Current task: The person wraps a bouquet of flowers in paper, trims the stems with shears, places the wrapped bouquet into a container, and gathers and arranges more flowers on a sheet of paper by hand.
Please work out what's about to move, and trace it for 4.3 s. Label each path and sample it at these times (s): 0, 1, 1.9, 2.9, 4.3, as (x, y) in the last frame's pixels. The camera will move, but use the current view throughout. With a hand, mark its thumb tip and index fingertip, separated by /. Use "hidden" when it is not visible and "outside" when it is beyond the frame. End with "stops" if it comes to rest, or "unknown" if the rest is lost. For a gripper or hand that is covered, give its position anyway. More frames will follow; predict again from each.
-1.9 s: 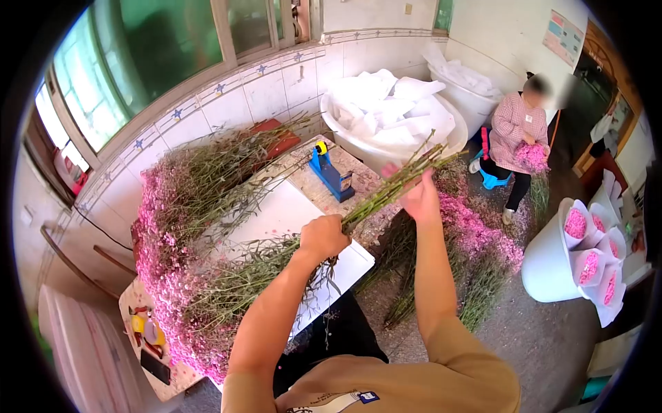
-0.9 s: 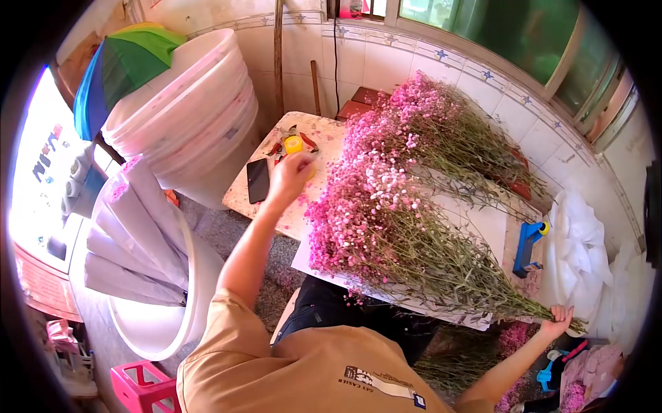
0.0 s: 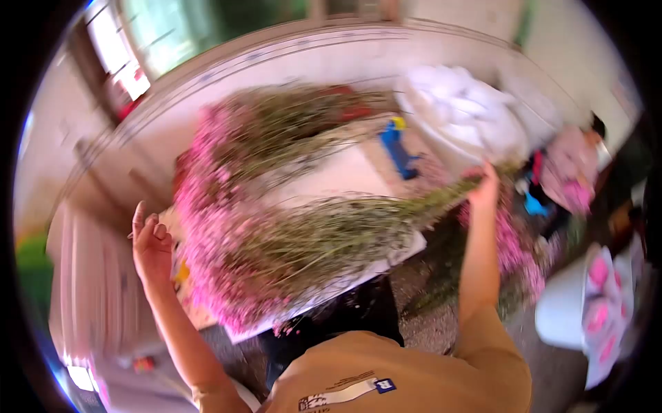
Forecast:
bouquet of pink baby's breath: (310, 243) (405, 224) (415, 218) (383, 224) (353, 215)
left hand: (151, 222)/(143, 202) (492, 162)/(482, 163) (496, 162)/(493, 163) (507, 212)/(504, 201) (504, 180)/(498, 173)
right hand: (485, 158)/(477, 163) (483, 154)/(473, 150) (484, 206)/(486, 206) (541, 143)/(553, 147) (542, 194)/(549, 188)

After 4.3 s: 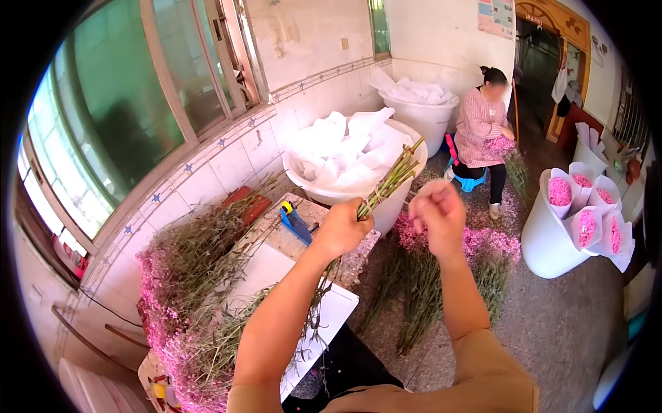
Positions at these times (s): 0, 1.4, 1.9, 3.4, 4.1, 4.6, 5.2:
bouquet of pink baby's breath: (253, 320) (222, 375) (237, 392) (235, 369) (241, 371) (248, 377) (338, 313)
white wrapping paper sheet: (284, 310) (284, 310) (284, 310) (284, 310) (284, 310) (284, 310) (237, 353)
loose pile of pink flowers: (191, 263) (191, 263) (191, 263) (184, 279) (186, 265) stops
left hand: (372, 218)/(366, 213) outside/(258, 404) outside/(262, 400) (200, 341)/(197, 326) (200, 401)/(194, 394) outside (275, 386)/(276, 382)
right hand: (412, 208)/(417, 198) (171, 341)/(193, 332) (217, 384)/(218, 373) (255, 397)/(218, 375) (239, 376)/(222, 357) (247, 382)/(226, 366) (341, 304)/(330, 274)

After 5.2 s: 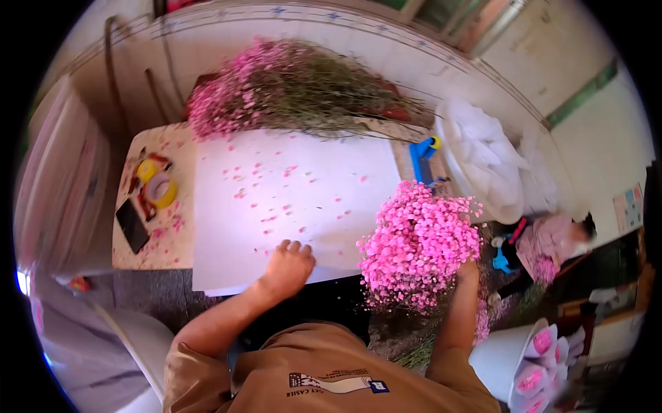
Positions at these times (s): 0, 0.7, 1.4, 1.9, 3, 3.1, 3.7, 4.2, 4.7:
bouquet of pink baby's breath: (419, 258) (494, 259) (254, 233) (235, 239) (281, 248) (285, 241) (321, 188) (304, 189) (288, 224)
white wrapping paper sheet: (295, 206) (305, 181) (280, 200) (248, 202) (272, 215) (284, 215) (317, 202) (302, 200) (297, 237)
left hand: (302, 269)/(304, 265) (328, 256)/(332, 235) (324, 288)/(323, 277) (276, 296)/(274, 292) (240, 266)/(241, 248) (242, 256)/(238, 247) (236, 195)/(236, 171) (240, 224)/(265, 168) (238, 246)/(246, 219)
right hand: (433, 255)/(443, 225) (491, 246)/(507, 236) (264, 241)/(250, 201) (247, 249)/(231, 221) (255, 257)/(246, 238) (250, 240)/(241, 207) (291, 236)/(266, 188) (325, 222)/(303, 173) (328, 253)/(301, 229)

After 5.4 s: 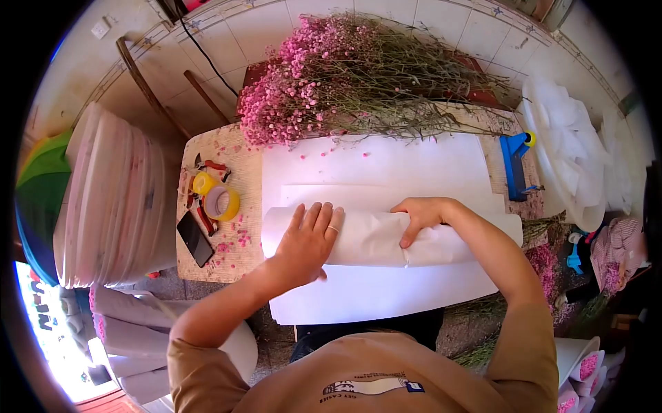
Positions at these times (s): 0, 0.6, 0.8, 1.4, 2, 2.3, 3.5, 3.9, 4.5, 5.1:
bouquet of pink baby's breath: (393, 232) (404, 258) (410, 242) (431, 245) (414, 258) (401, 242) (369, 287) (385, 265) (377, 268) (379, 269)
white wrapping paper sheet: (388, 235) (399, 257) (404, 243) (425, 244) (408, 259) (394, 243) (369, 287) (385, 265) (377, 268) (379, 269)
left hand: (323, 271)/(337, 211) (321, 285)/(334, 236) (321, 266)/(333, 232) (321, 270)/(333, 239) (325, 280)/(335, 240) (336, 263)/(344, 229) (376, 309)/(359, 273) (377, 302)/(356, 264) stops
right hand: (406, 249)/(391, 232) (408, 290)/(392, 243) (403, 268)/(382, 221) (403, 278)/(381, 225) (405, 283)/(388, 239) (406, 247)/(397, 225) (393, 342)/(386, 320) (463, 289)/(472, 257) (454, 278)/(462, 250) (467, 285)/(477, 257)

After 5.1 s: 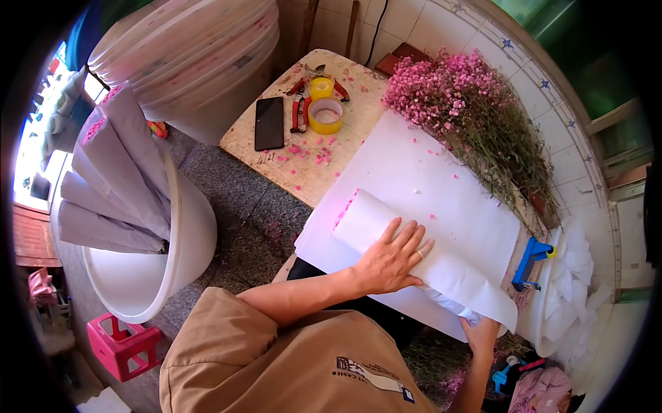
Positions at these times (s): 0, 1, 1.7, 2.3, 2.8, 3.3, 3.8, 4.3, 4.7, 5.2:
bouquet of pink baby's breath: (424, 260) (463, 281) (444, 269) (452, 269) (469, 279) (471, 280) (441, 267) (436, 260) (438, 257) (449, 273)
white wrapping paper sheet: (424, 260) (462, 279) (444, 269) (451, 268) (469, 277) (470, 278) (441, 267) (434, 259) (436, 257) (447, 271)
left hand: (423, 283)/(431, 240) (405, 281)/(441, 243) (405, 279)/(436, 239) (431, 258)/(436, 232) (431, 251)/(439, 233) (430, 251)/(438, 234) (358, 217)/(344, 199) (355, 192)/(355, 200) (358, 192)/(357, 203) (390, 221)/(403, 198)
right hand: (465, 317)/(485, 299) (544, 286)/(541, 290) (492, 289)/(486, 293) (422, 284)/(434, 290) (548, 273)/(544, 277) (544, 289)/(540, 292) (528, 293)/(526, 299) (364, 221)/(370, 234) (363, 223)/(389, 216) (452, 295)/(466, 251)

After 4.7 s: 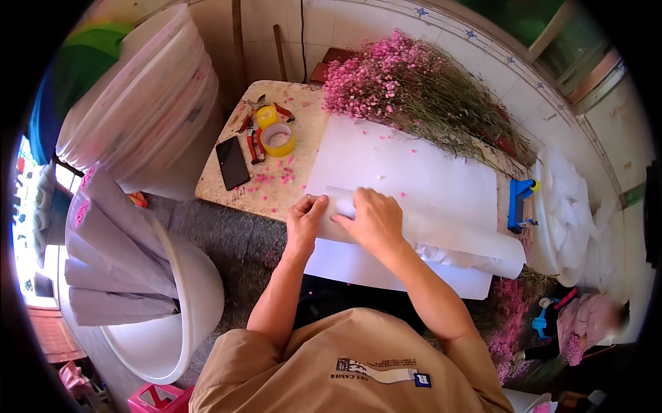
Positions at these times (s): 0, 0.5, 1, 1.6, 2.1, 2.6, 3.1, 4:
bouquet of pink baby's breath: (419, 229) (435, 240) (443, 218) (431, 211) (428, 229) (439, 197) (431, 206) (472, 217)
white wrapping paper sheet: (417, 229) (433, 239) (442, 217) (423, 207) (420, 225) (431, 193) (422, 204) (466, 215)
left hand: (326, 197)/(328, 207) (360, 211)/(363, 187) (413, 224)/(431, 193) (429, 218)/(440, 208) (448, 260)/(469, 234) (458, 215)/(481, 206) (450, 226)/(473, 230) (505, 247)/(505, 238)
right hand: (338, 222)/(360, 208) (449, 260)/(448, 215) (458, 243)/(458, 195) (481, 242)/(480, 225) (471, 258)/(479, 240) (482, 230)/(482, 211) (476, 236)/(481, 207) (543, 224)/(542, 223)

